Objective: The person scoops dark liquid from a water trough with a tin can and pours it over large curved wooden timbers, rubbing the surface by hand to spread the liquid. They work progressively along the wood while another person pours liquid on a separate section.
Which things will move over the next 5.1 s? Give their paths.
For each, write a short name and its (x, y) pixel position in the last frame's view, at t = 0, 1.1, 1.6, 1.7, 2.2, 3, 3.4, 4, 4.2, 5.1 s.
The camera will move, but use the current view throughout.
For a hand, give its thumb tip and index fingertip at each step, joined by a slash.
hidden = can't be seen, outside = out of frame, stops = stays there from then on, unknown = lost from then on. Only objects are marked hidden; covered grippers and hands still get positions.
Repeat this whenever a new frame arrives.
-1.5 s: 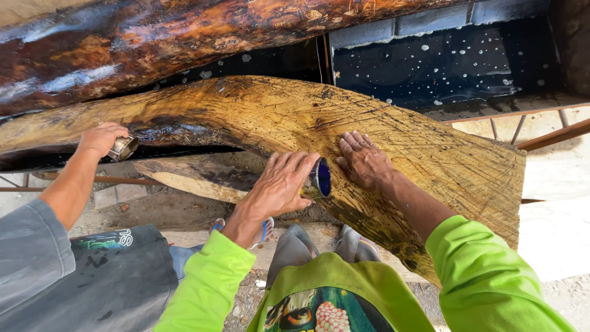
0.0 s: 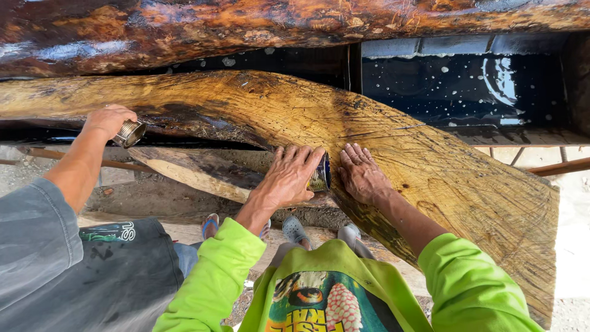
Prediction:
tin can with blue interior: (319, 172) (280, 141) (275, 136) (274, 136) (262, 130) (277, 153) (249, 173) (287, 110) (314, 68) (312, 84)
left hand: (308, 196)/(318, 146) (278, 165)/(275, 120) (273, 157)/(268, 113) (272, 156)/(267, 113) (263, 151)/(257, 110) (291, 170)/(249, 133) (247, 173)/(223, 172) (281, 127)/(276, 129) (306, 96)/(301, 90) (317, 84)/(317, 80)
right hand: (341, 168)/(344, 150) (341, 168)/(344, 151) (341, 169)/(344, 151) (341, 169)/(344, 151) (340, 170)/(343, 153) (340, 168)/(343, 150) (336, 167)/(340, 150) (334, 175)/(339, 155) (338, 180)/(347, 160) (340, 187)/(356, 161)

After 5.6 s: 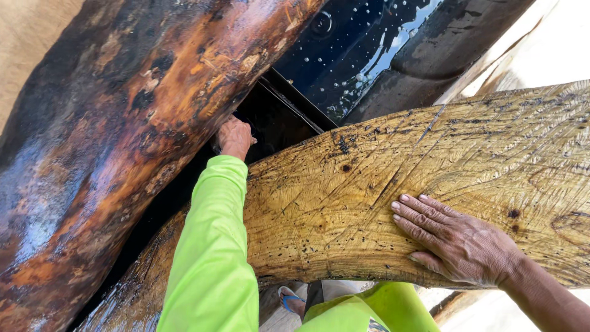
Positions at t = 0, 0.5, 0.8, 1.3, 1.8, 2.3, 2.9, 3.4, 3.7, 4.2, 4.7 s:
tin can with blue interior: (221, 141) (218, 143) (219, 141) (227, 137) (253, 117) (272, 112) (295, 227) (336, 280) (334, 287) (323, 292) outside
left hand: (256, 141)/(239, 127) (254, 142)/(239, 128) (256, 145)/(239, 130) (252, 132)/(238, 129) (253, 134)/(249, 133) (265, 142)/(258, 140) (315, 249)/(295, 248) (352, 292)/(337, 300) (350, 299)/(336, 304) (350, 303)/(336, 306) outside
right hand: (411, 256)/(396, 210) (409, 261)/(394, 213) (408, 262)/(395, 213) (410, 261)/(395, 214) (407, 253)/(392, 208) (403, 239)/(387, 199) (378, 223)/(361, 186) (368, 210)/(350, 175) (372, 204)/(354, 171) (370, 204)/(352, 172) (369, 191)/(352, 167)

